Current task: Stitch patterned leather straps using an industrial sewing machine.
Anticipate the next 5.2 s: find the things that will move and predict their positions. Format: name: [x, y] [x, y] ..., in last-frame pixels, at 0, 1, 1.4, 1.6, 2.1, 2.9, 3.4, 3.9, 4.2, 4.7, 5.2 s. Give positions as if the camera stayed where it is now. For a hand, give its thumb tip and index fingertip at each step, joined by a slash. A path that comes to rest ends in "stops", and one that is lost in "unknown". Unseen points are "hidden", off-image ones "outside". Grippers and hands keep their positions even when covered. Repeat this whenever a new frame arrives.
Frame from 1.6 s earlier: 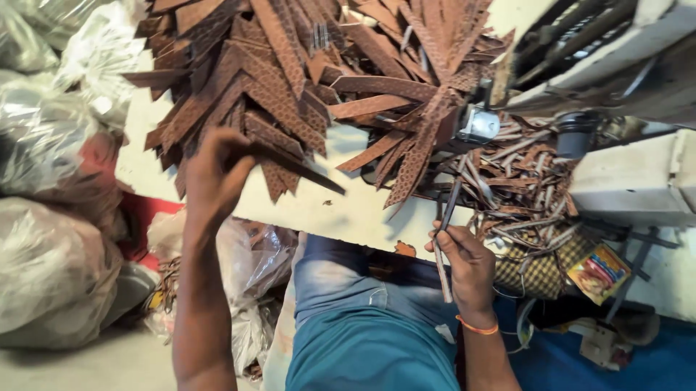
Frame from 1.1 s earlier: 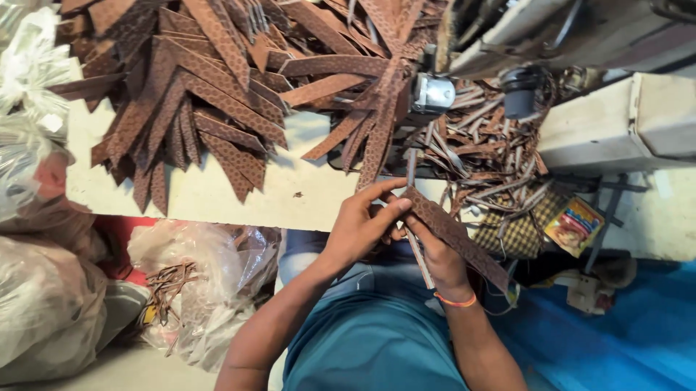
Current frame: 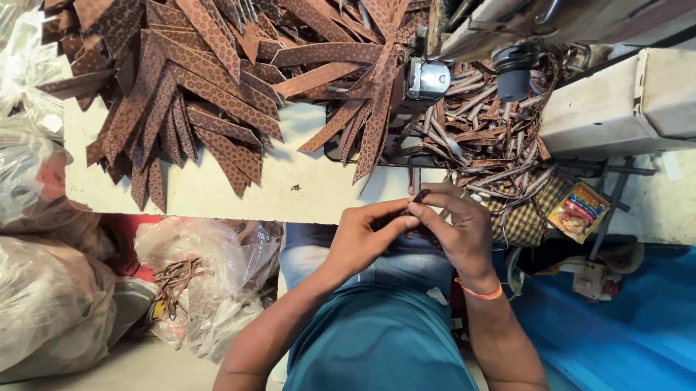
patterned brown V-shaped leather strap: [422, 223] [424, 229] [425, 230] [425, 230] [425, 229] [417, 95] [413, 89] [407, 81] [393, 79] [390, 71] [393, 58]
thin brown and grey leather strip: [415, 195] [416, 194] [419, 193] [417, 193] [415, 185] [408, 63] hidden hidden hidden hidden hidden
bunch of stitched leather straps: [375, 65] [375, 65] [375, 65] [375, 65] [375, 65] [375, 65] [375, 65] [380, 50] [377, 49] [380, 47] [381, 45]
left hand: [410, 220]/[414, 201] [403, 223]/[401, 216] [406, 226]/[402, 218] [411, 229]/[401, 220] [406, 220]/[399, 213] [406, 81]/[391, 68] [401, 74]/[389, 67] [392, 72]/[391, 59] [388, 73]/[395, 63] [403, 76]/[392, 51] [400, 70]/[397, 32]
right hand: [418, 208]/[417, 198] [419, 188]/[437, 179] [421, 187]/[439, 180] [422, 187]/[440, 179] [427, 186]/[434, 173] [410, 112]/[424, 79] [410, 104]/[421, 71] [408, 98]/[409, 84] [408, 81]/[412, 73] [416, 94]/[414, 75] [422, 81]/[415, 56]

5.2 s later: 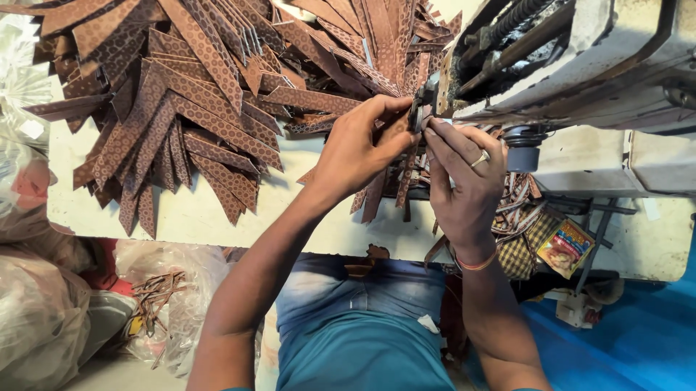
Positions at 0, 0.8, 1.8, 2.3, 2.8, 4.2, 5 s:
patterned brown V-shaped leather strap: [405, 125] [415, 128] [395, 104] [400, 86] [401, 46] hidden hidden
bunch of stitched leather straps: [383, 87] [380, 94] [373, 112] [373, 97] [375, 89] [372, 137] [372, 137]
left hand: [410, 136]/[408, 99] [396, 121]/[396, 102] [410, 163]/[404, 133] [410, 113]/[410, 121] [396, 44]/[388, 39] [398, 248]/[401, 234] [402, 244]/[415, 239]
right hand: [432, 150]/[428, 129] [428, 168]/[422, 153] [449, 159]/[437, 131] unknown

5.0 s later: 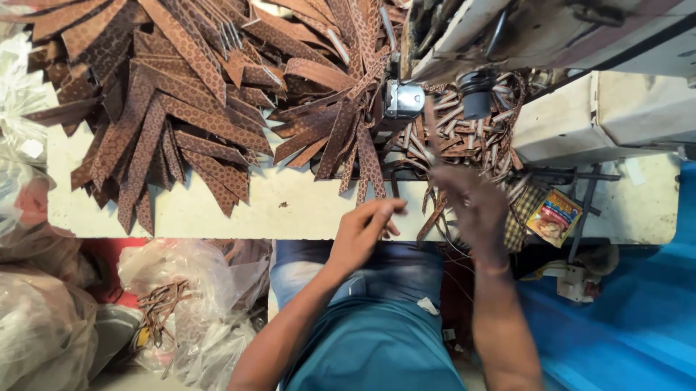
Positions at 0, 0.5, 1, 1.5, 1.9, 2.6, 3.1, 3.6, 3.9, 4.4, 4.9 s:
patterned brown V-shaped leather strap: [150, 79] [150, 79] [148, 103] [345, 184] [411, 214] [391, 209] [404, 243] [404, 247] [405, 250] [408, 240] [410, 246]
thin brown and grey leather strip: [433, 136] [387, 225] [393, 232] [404, 232] [395, 214] [392, 232] [396, 218] [395, 222] [395, 224] [402, 214] [401, 208]
left hand: [389, 208]/[403, 204] [351, 208]/[360, 208] [153, 97]/[123, 84] [308, 194]/[310, 179] [389, 214]/[392, 197] [373, 207]/[377, 190] [391, 242]/[392, 216] [392, 244]/[394, 219] [392, 242]/[396, 220] [388, 234]/[391, 224] [393, 239]/[388, 230]
right hand: [446, 185]/[438, 172] [397, 227]/[397, 215] [396, 229]/[395, 219] [405, 215]/[402, 204] [399, 214]/[394, 202] [408, 244]/[397, 233] [399, 228]/[399, 217] [404, 222]/[401, 212] [401, 223]/[406, 199] [407, 203]/[419, 182] [407, 191]/[422, 172]

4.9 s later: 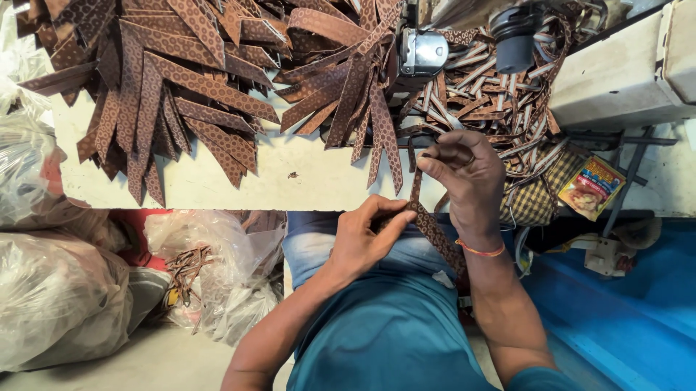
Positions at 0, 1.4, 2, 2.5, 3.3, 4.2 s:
patterned brown V-shaped leather strap: [426, 222] [405, 69] [398, 60] [393, 51] [384, 30] [383, 15]
bunch of stitched leather straps: [362, 56] [362, 56] [358, 21] [357, 20] [351, 14] [352, 32]
left hand: [407, 216]/[402, 205] [392, 58]/[386, 46] [388, 56]/[388, 37] [395, 55]/[386, 37] [394, 59]/[388, 30] [384, 70]/[390, 53]
right hand: [425, 162]/[442, 140] [406, 95]/[418, 49] [410, 71]/[405, 54] [402, 93]/[393, 81] [439, 64]/[433, 44] [446, 63]/[417, 40]

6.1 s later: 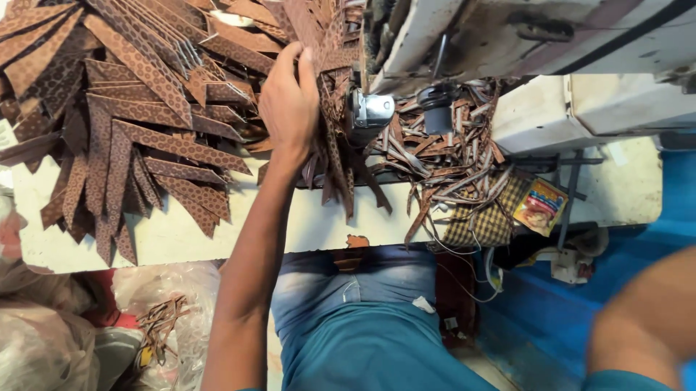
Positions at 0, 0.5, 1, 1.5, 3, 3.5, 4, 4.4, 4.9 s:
patterned brown V-shaped leather strap: [313, 43] [318, 66] [318, 66] hidden hidden hidden hidden hidden hidden
patterned brown V-shaped leather strap: [126, 135] [126, 135] [126, 135] [126, 135] [392, 260] [385, 246] [380, 259] [385, 273] [386, 277]
thin brown and grey leather strip: hidden hidden hidden [372, 221] [372, 244] [369, 254] [370, 242] [373, 247] [375, 248]
left hand: [309, 52]/[305, 45] [320, 118]/[312, 90] [322, 96]/[317, 73] [355, 229]/[354, 215] [364, 255]/[365, 248] [363, 246]/[360, 229] [363, 254]/[366, 236] [370, 272]/[370, 248] [371, 279]/[371, 247]
right hand: [651, 183]/[667, 168] [456, 122]/[458, 115] [442, 148]/[440, 129] [384, 246]/[391, 236] [381, 256]/[375, 236] [373, 257]/[367, 243] [382, 274]/[378, 264] [380, 259]/[377, 249] [382, 252]/[383, 237]

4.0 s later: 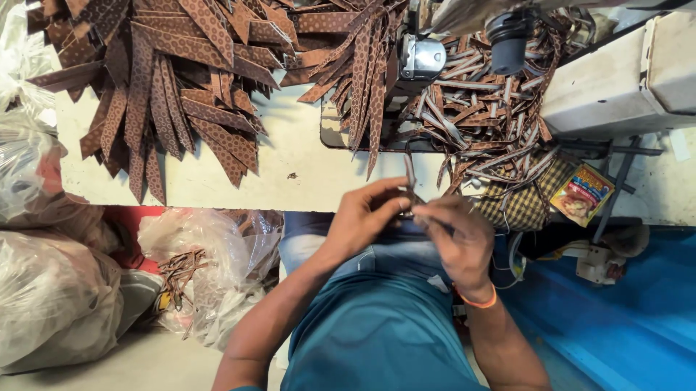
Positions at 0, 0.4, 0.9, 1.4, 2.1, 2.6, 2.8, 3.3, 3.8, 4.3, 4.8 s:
patterned brown V-shaped leather strap: [418, 209] [422, 223] [421, 227] [421, 232] [425, 229] [425, 226] [421, 215] [423, 170] [424, 100] [423, 87] [416, 81]
thin brown and grey leather strip: [411, 187] [414, 193] [415, 195] [415, 194] [417, 191] [418, 187] [411, 169] [427, 112] [416, 47] hidden hidden
bunch of stitched leather straps: [359, 43] [359, 43] [359, 43] [359, 43] [359, 43] [359, 43] [359, 43] [359, 43] [359, 43] [359, 43] [373, 38]
left hand: [402, 199]/[407, 183] [408, 218]/[410, 194] [407, 225]/[410, 193] [407, 218]/[400, 210] [409, 222]/[403, 211] [409, 219]/[403, 209] [401, 206]/[397, 196] [407, 164]/[402, 147] [409, 74]/[392, 56] [398, 60]/[393, 49] [396, 61]/[392, 46]
right hand: [421, 219]/[419, 208] [420, 205]/[418, 195] [423, 199]/[425, 184] [420, 190]/[431, 167] [422, 177]/[438, 163] [424, 173]/[442, 160] [425, 182]/[433, 160] [413, 185]/[431, 146] [412, 108]/[424, 68] [412, 90]/[418, 48] [406, 86]/[401, 66]

